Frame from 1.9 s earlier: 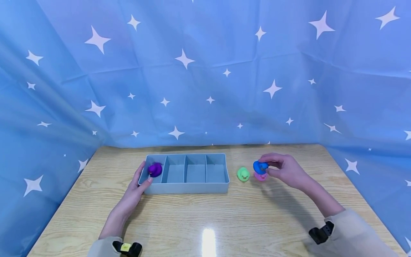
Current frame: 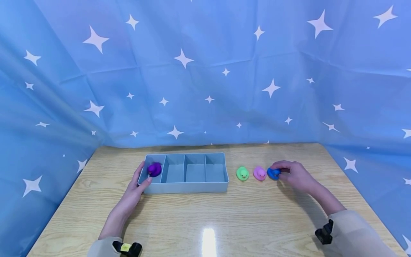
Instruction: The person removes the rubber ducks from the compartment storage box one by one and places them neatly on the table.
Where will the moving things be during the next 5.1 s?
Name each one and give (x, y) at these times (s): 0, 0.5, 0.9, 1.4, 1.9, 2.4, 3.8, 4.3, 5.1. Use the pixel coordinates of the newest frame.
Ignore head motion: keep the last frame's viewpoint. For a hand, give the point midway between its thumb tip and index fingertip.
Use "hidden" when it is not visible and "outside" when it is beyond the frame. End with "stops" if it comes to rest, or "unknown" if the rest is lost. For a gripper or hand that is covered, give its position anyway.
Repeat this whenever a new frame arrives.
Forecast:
right hand: (281, 172) (280, 172) (280, 172) (281, 172) (282, 172) (282, 169) (239, 149) (223, 149) (200, 152)

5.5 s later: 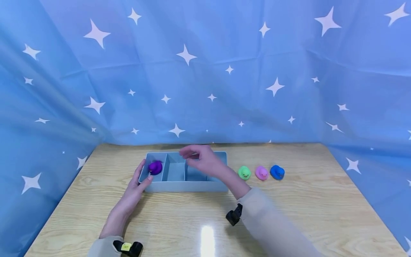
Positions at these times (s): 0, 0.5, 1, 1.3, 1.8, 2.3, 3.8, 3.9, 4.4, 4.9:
purple rubber duck: (155, 167) (155, 167) (155, 167) (155, 167) (155, 167) (153, 168) (153, 164) (154, 162) (170, 158) (196, 155)
right hand: (187, 157) (170, 162) (157, 157) (155, 158) (155, 161) (154, 168) (155, 162) (156, 161) (172, 158) (200, 155)

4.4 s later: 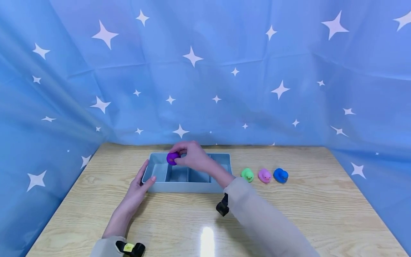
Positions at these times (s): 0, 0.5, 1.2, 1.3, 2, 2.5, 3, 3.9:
purple rubber duck: (173, 158) (199, 156) (233, 157) (237, 158) (268, 159) (291, 163) (298, 172) (298, 174)
right hand: (176, 158) (204, 156) (239, 158) (243, 158) (275, 159) (297, 163) (304, 173) (305, 175)

